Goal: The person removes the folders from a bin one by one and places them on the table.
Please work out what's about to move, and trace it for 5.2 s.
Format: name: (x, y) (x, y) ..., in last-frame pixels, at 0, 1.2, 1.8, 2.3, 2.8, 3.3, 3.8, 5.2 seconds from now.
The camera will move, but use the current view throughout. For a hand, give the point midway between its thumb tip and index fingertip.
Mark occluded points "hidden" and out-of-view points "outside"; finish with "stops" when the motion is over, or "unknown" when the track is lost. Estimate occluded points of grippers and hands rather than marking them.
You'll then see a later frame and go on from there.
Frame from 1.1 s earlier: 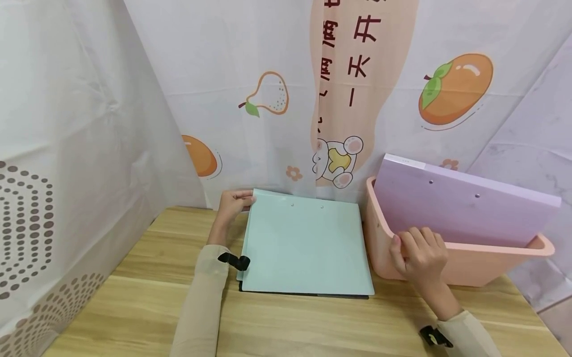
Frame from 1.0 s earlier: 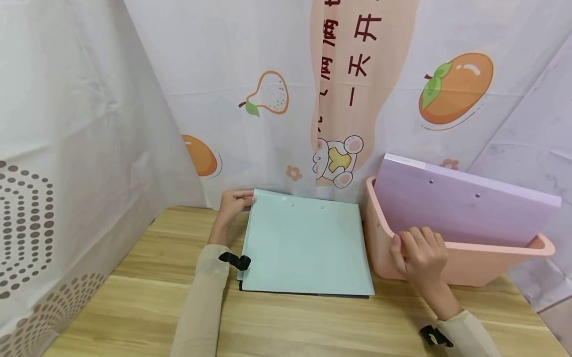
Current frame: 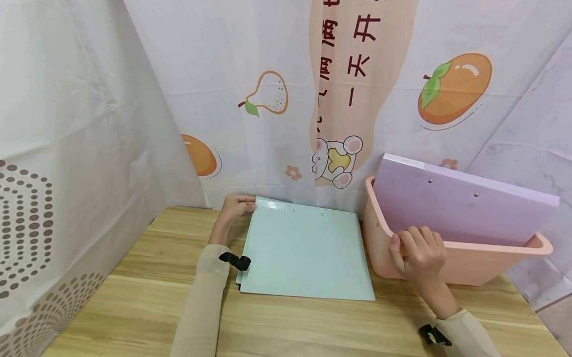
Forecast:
left hand: (253, 204) (252, 208) (254, 209) (256, 209) (257, 210) stops

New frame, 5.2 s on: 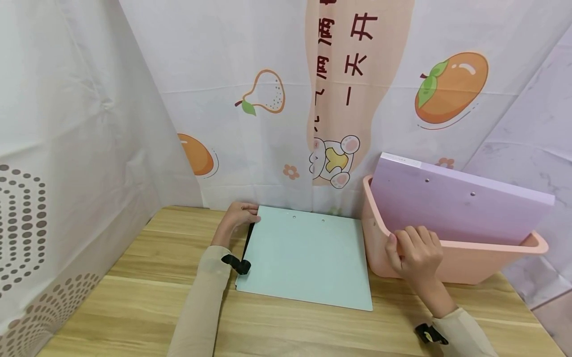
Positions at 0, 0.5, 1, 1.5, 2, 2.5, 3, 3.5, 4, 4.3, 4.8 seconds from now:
left hand: (256, 214) (256, 214) (256, 210) (256, 201) (271, 187) (323, 170) (361, 161) (375, 162) (373, 158) (379, 160) (387, 160)

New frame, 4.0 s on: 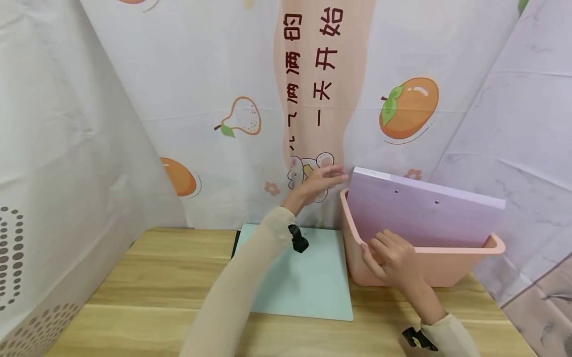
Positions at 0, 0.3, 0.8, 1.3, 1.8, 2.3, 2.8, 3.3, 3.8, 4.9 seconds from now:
purple folder: (423, 215) (423, 215) (424, 217) (426, 218) (426, 219) (428, 219) (428, 218) (430, 216) (443, 206) (420, 177)
left hand: (346, 173) (352, 174) (358, 174) (360, 179) (361, 181) (362, 182) (367, 186) (371, 180) (381, 168) (347, 134)

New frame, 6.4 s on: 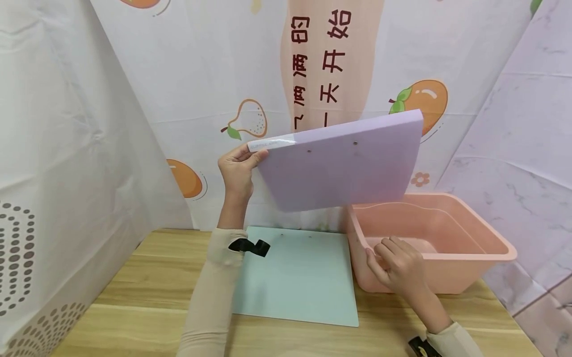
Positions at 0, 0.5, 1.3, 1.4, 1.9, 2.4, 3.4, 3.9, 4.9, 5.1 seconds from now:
purple folder: (340, 165) (314, 168) (270, 185) (268, 192) (274, 221) (277, 242) (284, 247) stops
left hand: (261, 145) (239, 150) (193, 169) (191, 171) (200, 180) (213, 189) (223, 194) (224, 194) stops

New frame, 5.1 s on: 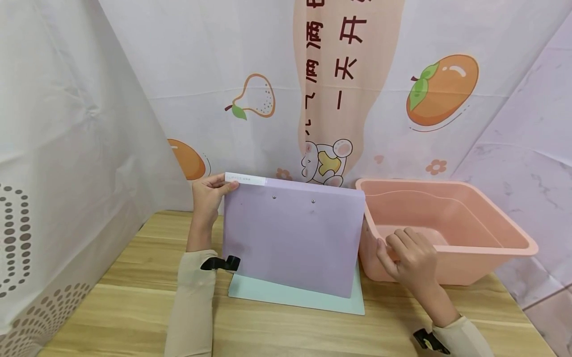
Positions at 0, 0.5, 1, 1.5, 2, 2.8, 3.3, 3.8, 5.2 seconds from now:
left hand: (231, 179) (232, 179) (232, 180) (232, 180) (232, 180) (233, 180) (233, 181) (232, 182) (226, 192)

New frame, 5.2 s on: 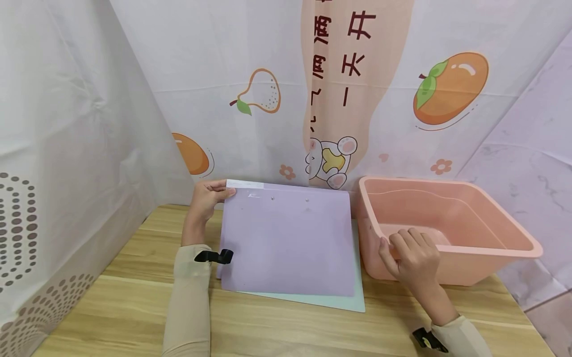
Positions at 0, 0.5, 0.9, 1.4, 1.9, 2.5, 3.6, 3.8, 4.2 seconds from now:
purple folder: (288, 238) (286, 238) (287, 240) (288, 242) (289, 244) (289, 244) (290, 246) (291, 247) (295, 250)
left hand: (230, 187) (229, 188) (230, 189) (234, 190) (236, 191) (236, 192) (239, 194) (241, 195) (244, 197)

